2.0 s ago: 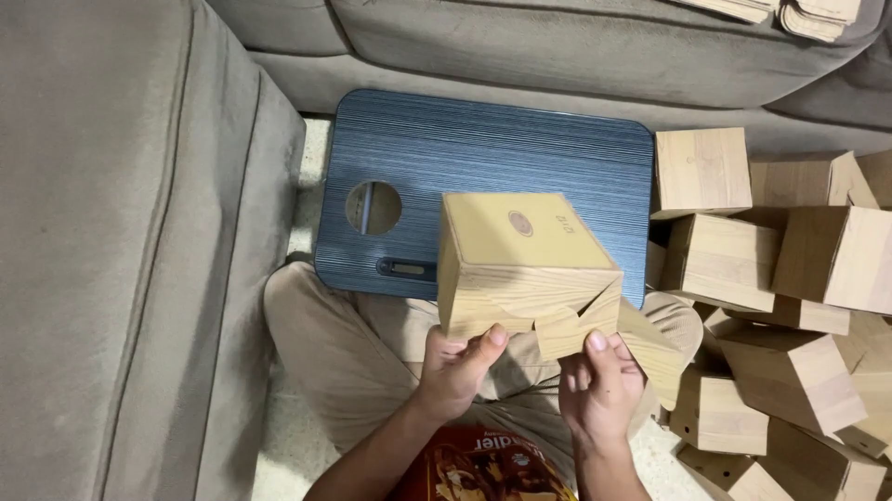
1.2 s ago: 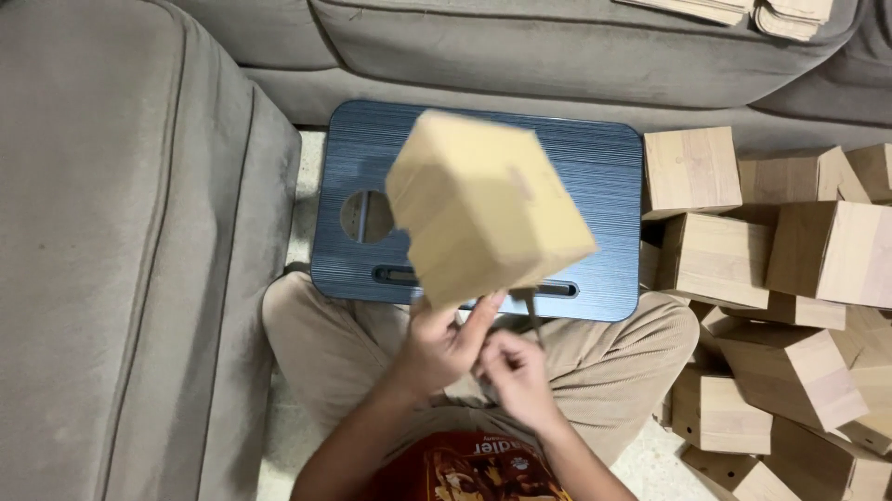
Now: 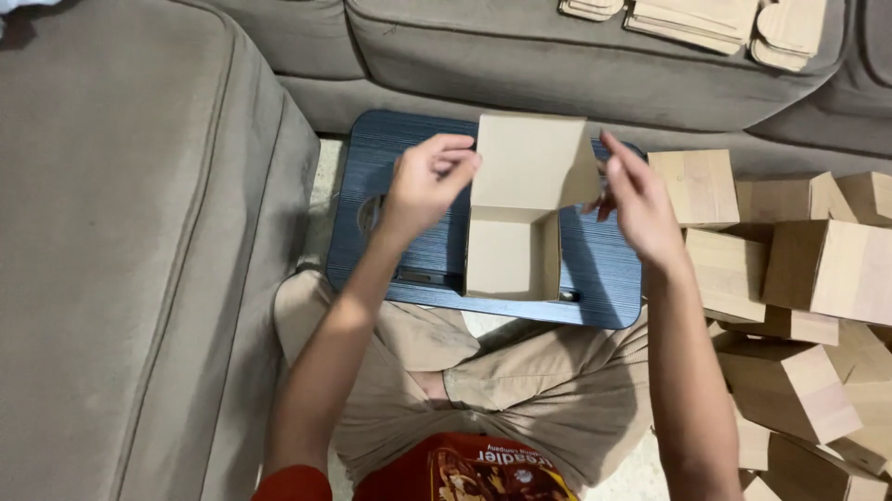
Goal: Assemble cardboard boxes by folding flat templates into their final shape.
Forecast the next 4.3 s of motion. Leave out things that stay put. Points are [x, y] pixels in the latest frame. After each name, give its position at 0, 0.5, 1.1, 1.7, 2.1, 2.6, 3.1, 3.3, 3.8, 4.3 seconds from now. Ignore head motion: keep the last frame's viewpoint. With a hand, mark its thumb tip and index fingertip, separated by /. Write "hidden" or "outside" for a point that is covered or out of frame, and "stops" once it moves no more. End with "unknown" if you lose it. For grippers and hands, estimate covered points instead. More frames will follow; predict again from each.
wood-grain cardboard box: [519, 227] [506, 264] [501, 265] [502, 263] [505, 257] [506, 254] [511, 243] [511, 242] [524, 252] outside
left hand: [476, 164]/[475, 140] [469, 251]/[469, 219] [464, 259]/[469, 225] [463, 261]/[469, 227] [458, 264]/[468, 233] [464, 291]/[473, 267] [463, 290]/[476, 273] [461, 290]/[474, 275] [493, 283]/[475, 227] [482, 295]/[469, 260]
right hand: [616, 160]/[605, 135] [567, 279]/[573, 236] [565, 282]/[565, 249] [565, 281]/[565, 250] [565, 283]/[562, 252] [552, 297]/[550, 274] [536, 300]/[532, 287] [538, 300]/[532, 286] [509, 301]/[538, 259] [845, 305]/outside

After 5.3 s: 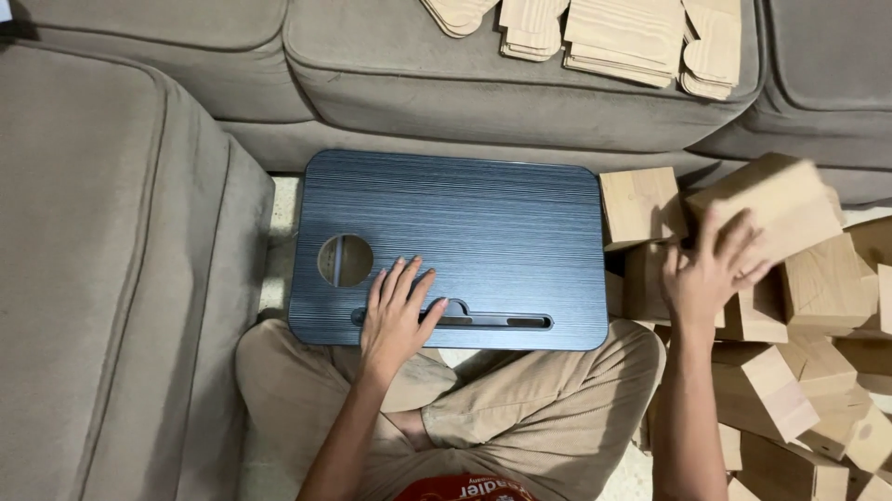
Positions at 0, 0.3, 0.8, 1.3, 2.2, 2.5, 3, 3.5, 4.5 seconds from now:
wood-grain cardboard box: [769, 212] [733, 207] stops
die-cut cardboard box template: [624, 28] [624, 28] outside [549, 108] [464, 258] [463, 266] [443, 261] [435, 268] [446, 265]
left hand: [445, 302]/[432, 272] [446, 300]/[434, 271] [447, 297]/[435, 272] [446, 300]/[432, 270] [383, 277]/[367, 248] [426, 291]/[417, 256] [463, 320]/[456, 270] [462, 322]/[453, 277] [406, 303]/[383, 257]
right hand: [673, 243]/[718, 205] [656, 204]/[691, 181] [603, 60]/[614, 13] unknown

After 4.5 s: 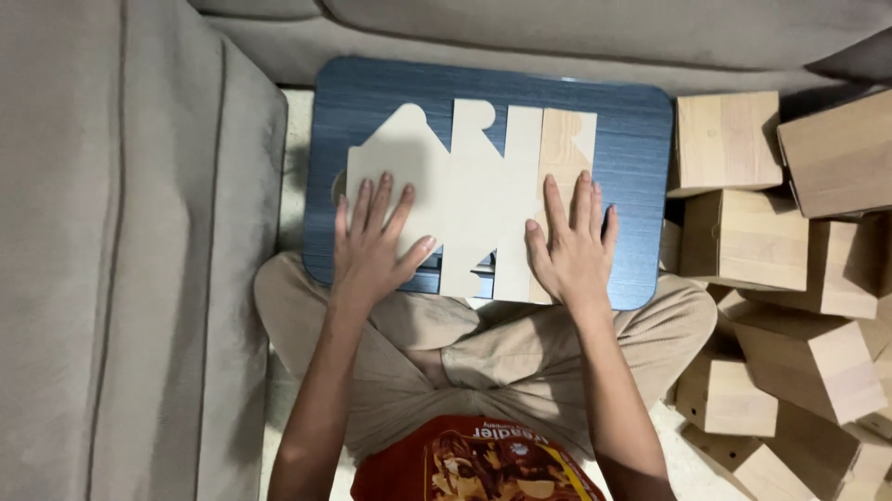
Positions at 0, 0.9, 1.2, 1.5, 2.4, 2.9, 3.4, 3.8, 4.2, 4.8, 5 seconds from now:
die-cut cardboard box template: [481, 199] [495, 200] [487, 196] [489, 192] [437, 206] [421, 214] [418, 210] [427, 203] stops
left hand: [434, 240]/[411, 187] [437, 247]/[443, 193] [422, 243]/[428, 214] [425, 242]/[428, 214] [467, 249]/[464, 199] [506, 259]/[501, 202] [460, 254]/[452, 207] [511, 264]/[496, 235] [520, 251]/[504, 209] [528, 267]/[511, 212] [529, 266]/[511, 212]
right hand: [527, 220]/[548, 177] [530, 201]/[539, 159] [508, 202]/[525, 162] [508, 199]/[524, 159] [487, 203]/[503, 160] [503, 206]/[500, 165] [550, 285]/[586, 238] [538, 250]/[565, 237] [533, 245]/[569, 197] [603, 163]/[588, 153] [614, 115]/[584, 116]

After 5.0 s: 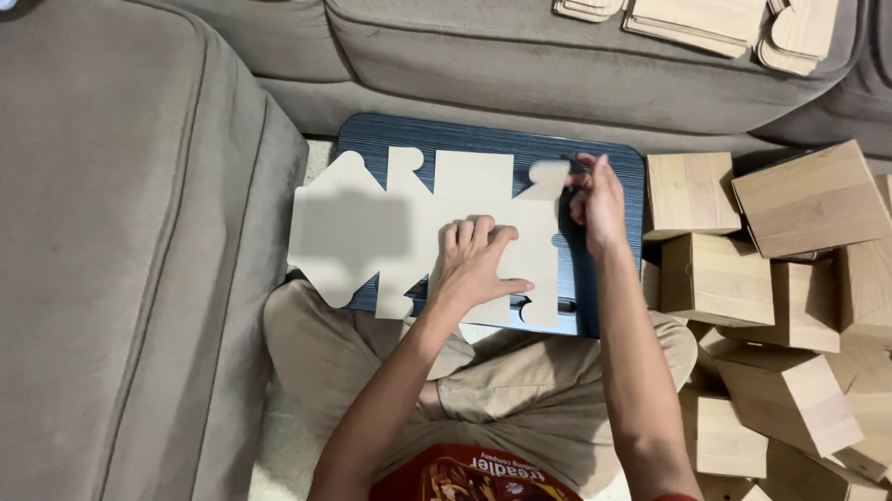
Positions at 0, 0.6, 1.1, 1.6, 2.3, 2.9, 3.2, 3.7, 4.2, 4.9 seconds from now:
die-cut cardboard box template: [435, 234] [430, 226] [439, 228] [442, 228] [447, 229] [451, 227] [457, 224] [456, 225] [504, 248] [505, 244]
left hand: [529, 289]/[512, 239] [530, 285]/[511, 235] [467, 323]/[478, 272] [511, 255]/[503, 221] [524, 260]/[506, 227] [500, 270]/[485, 257] [486, 207]/[478, 180] [486, 213]/[479, 185] [463, 336]/[464, 273] [497, 269]/[491, 243]
right hand: [602, 159]/[576, 161] [517, 221]/[516, 189] [559, 213]/[566, 182] [555, 194]/[583, 165] [567, 190]/[569, 179] [545, 168]/[521, 182] [508, 209]/[507, 186] [491, 235]/[508, 193] [564, 182]/[585, 162] [557, 182]/[577, 165]

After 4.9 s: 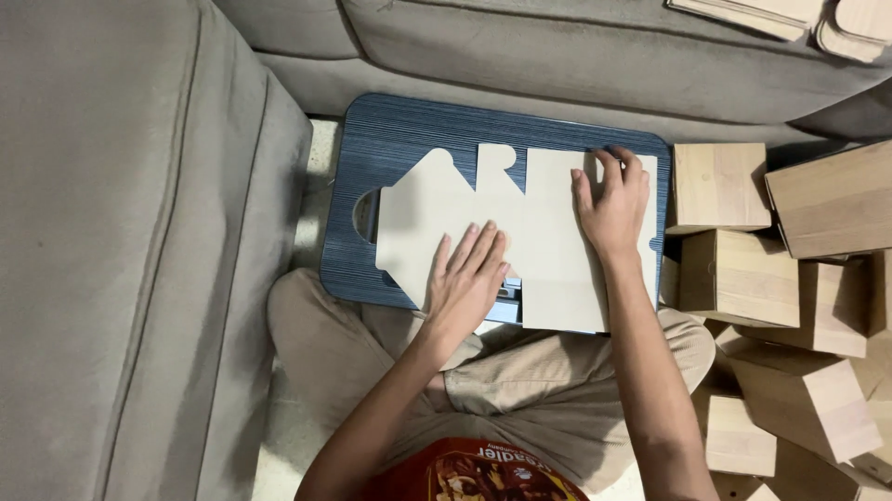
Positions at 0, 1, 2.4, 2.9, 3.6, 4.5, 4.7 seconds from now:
die-cut cardboard box template: [519, 237] [522, 237] [538, 232] [540, 228] [536, 227] [536, 212] [536, 208]
left hand: [510, 265]/[504, 237] [506, 270]/[510, 256] [447, 270]/[434, 224] [476, 210]/[463, 178] [451, 239]/[450, 261] [448, 178]/[434, 146] [432, 176]/[395, 146]
right hand: [575, 171]/[597, 153] [543, 158]/[529, 163] [514, 207]/[518, 175] [513, 203]/[518, 172] [484, 147]/[478, 152] [465, 182]/[458, 162] [482, 174]/[479, 170]

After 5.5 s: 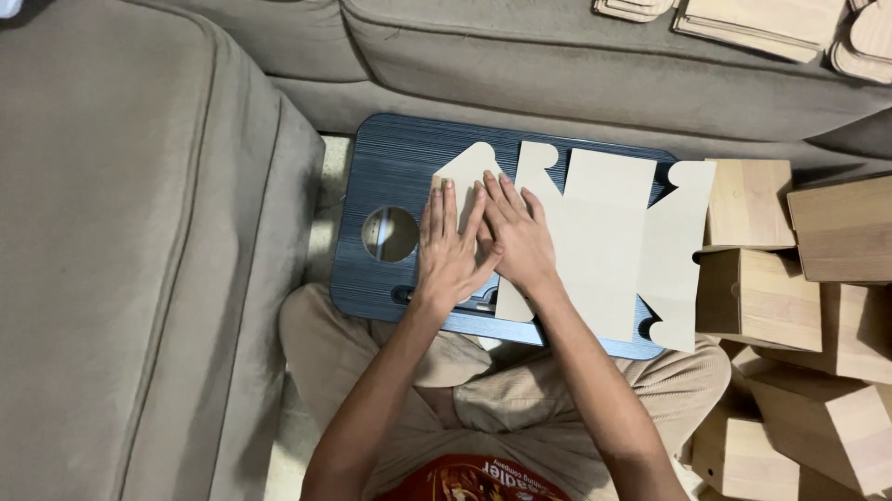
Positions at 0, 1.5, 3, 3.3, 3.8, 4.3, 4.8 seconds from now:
die-cut cardboard box template: [564, 244] [495, 259] [461, 302] [464, 308] [484, 333] [504, 334] [521, 361]
left hand: [507, 248]/[482, 192] [509, 298]/[514, 287] [523, 300]/[544, 306] [531, 312]/[538, 339] [513, 386]/[497, 329] [513, 393]/[517, 362] [535, 415]/[530, 350]
right hand: [476, 221]/[477, 185] [615, 343]/[614, 337] [496, 397]/[510, 372] [496, 404]/[511, 373] [593, 381]/[575, 365] [588, 408]/[582, 420] [578, 406]/[563, 432]

